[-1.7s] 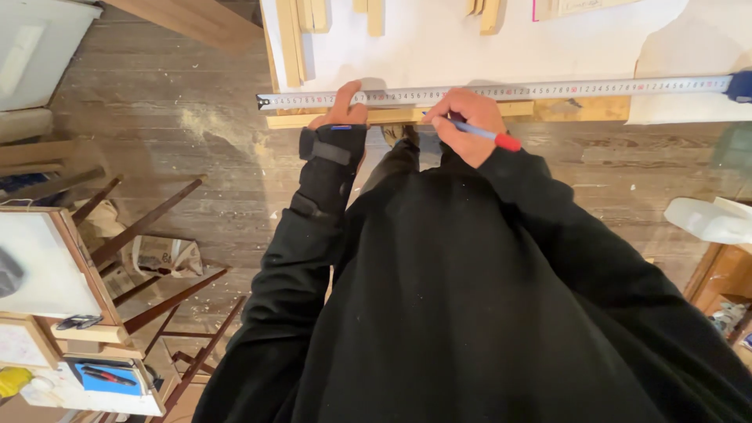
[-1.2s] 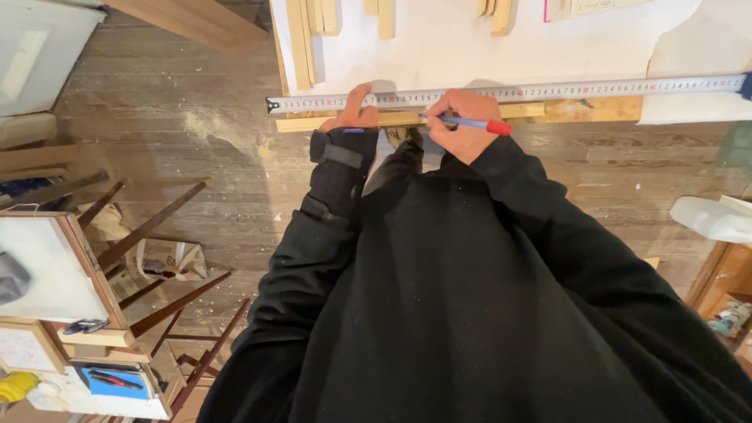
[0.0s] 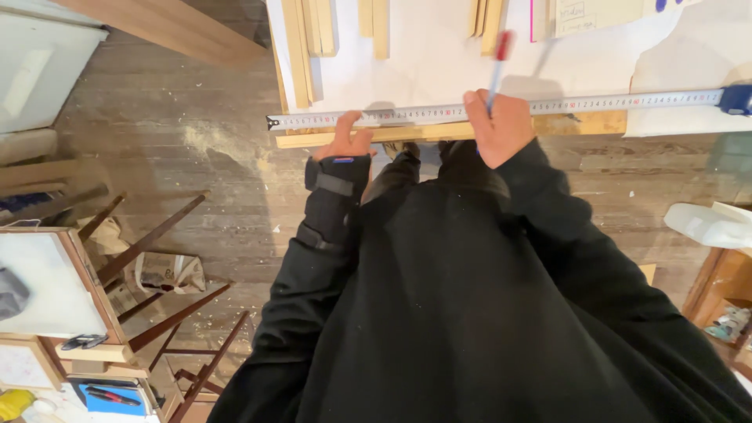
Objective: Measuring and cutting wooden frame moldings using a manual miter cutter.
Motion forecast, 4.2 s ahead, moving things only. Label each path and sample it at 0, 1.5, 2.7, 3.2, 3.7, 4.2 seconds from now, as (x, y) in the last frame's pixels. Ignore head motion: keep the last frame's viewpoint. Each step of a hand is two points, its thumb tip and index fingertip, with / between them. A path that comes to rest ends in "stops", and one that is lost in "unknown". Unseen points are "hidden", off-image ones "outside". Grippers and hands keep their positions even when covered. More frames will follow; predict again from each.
light wooden molding strip: (405, 134) (329, 416) outside outside outside outside
left hand: (363, 132)/(357, 114) (350, 406)/(351, 406) outside outside outside outside
right hand: (467, 95)/(478, 120) (343, 390)/(336, 382) outside outside outside outside

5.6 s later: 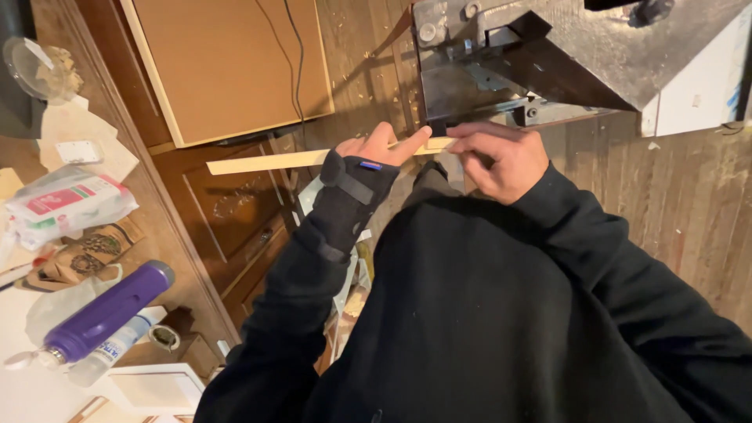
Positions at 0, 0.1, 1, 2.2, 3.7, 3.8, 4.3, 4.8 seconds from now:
light wooden molding strip: (341, 155) (343, 158) (372, 126) (378, 127) (398, 128) stops
left hand: (403, 145)/(423, 131) (410, 160)/(428, 133) (422, 120)/(438, 104) (416, 123)/(422, 111) (408, 117)/(397, 136) (408, 116)/(401, 130) (403, 121)/(392, 114) (408, 116)/(395, 135)
right hand: (462, 146)/(456, 153) (464, 153)/(456, 158) (454, 148)/(454, 98) (451, 150)/(452, 102) (470, 140)/(487, 96) (470, 140)/(487, 95) (466, 137)/(503, 82) (460, 138)/(473, 99)

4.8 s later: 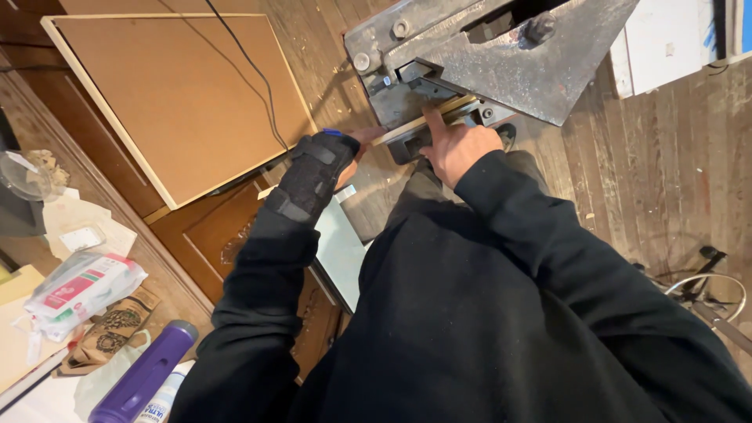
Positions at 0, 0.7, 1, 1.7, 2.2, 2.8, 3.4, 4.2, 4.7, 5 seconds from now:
left hand: (382, 128)/(375, 147) (359, 138)/(367, 137) (381, 128)/(377, 141) (373, 154)/(379, 137) (379, 127)/(367, 132) (389, 138)/(371, 134) (384, 133)/(356, 126) (362, 150)/(365, 123) (362, 144)/(357, 137) (383, 129)/(380, 112)

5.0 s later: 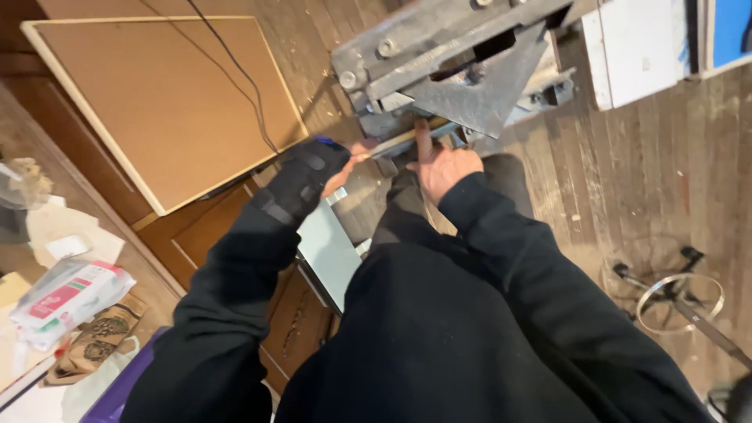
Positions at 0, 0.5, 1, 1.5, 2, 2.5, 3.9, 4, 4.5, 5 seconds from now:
left hand: (374, 140)/(371, 122) (372, 152)/(378, 133) (369, 158)/(383, 140) (347, 135)/(334, 137) (373, 142)/(344, 147) (370, 137)/(339, 133) (356, 165)/(375, 143) (351, 161)/(376, 142) (352, 164)/(373, 148) (365, 151)/(372, 159)
right hand: (414, 166)/(420, 123) (415, 163)/(426, 115) (412, 167)/(420, 117) (410, 168)/(413, 120) (406, 170)/(404, 122) (409, 170)/(408, 122) stops

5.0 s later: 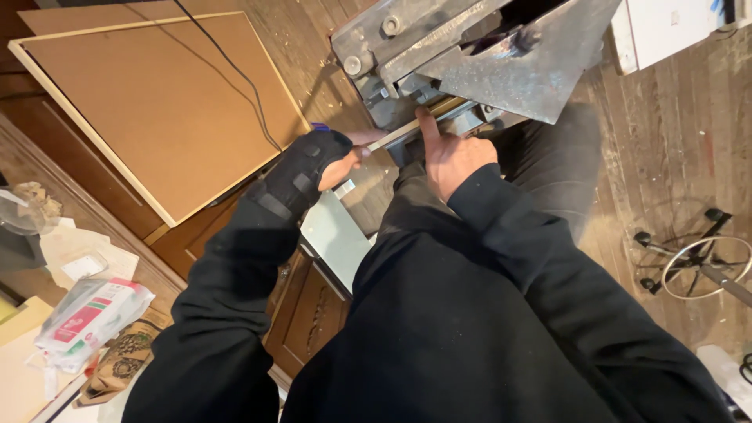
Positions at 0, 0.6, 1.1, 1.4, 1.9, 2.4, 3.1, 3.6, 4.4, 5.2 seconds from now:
left hand: (374, 144)/(382, 151) (370, 147)/(386, 136) (377, 150)/(381, 156) (376, 146)/(388, 140) (379, 146)/(399, 130) (384, 135)/(404, 122) (373, 147)/(393, 128) (377, 163)/(397, 132) (372, 155)/(392, 130) (386, 141)/(393, 130)
right hand: (442, 148)/(422, 108) (444, 147)/(421, 108) (447, 147)/(426, 108) (445, 143)/(425, 106) (451, 140)/(433, 99) (432, 150)/(435, 108) (426, 144)/(434, 101) (428, 143)/(435, 97) (425, 147)/(431, 108) (428, 147)/(431, 104)

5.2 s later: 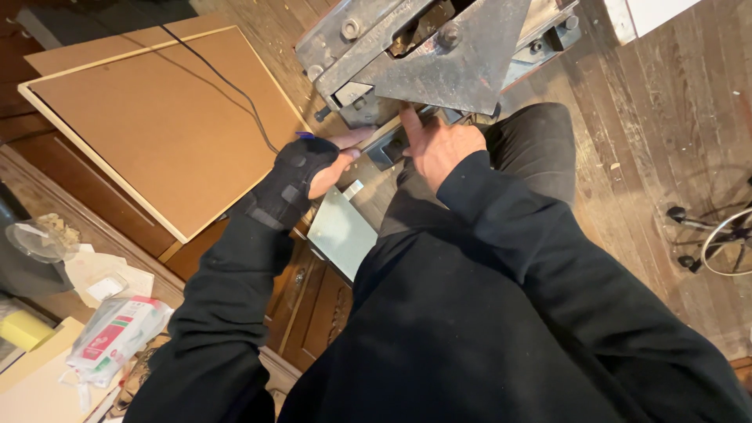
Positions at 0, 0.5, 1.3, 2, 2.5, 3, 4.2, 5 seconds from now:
left hand: (358, 150)/(368, 136) (356, 168)/(373, 134) (366, 151)/(375, 119) (368, 138)/(370, 128) (369, 134)/(355, 157) (364, 137)/(390, 97) (358, 159)/(374, 136) (361, 155)/(376, 133)
right hand: (408, 149)/(407, 105) (409, 149)/(405, 104) (408, 153)/(406, 106) (407, 158)/(400, 107) (404, 153)/(399, 109) (392, 141)/(389, 111) (403, 157)/(395, 111) (397, 157)/(396, 110)

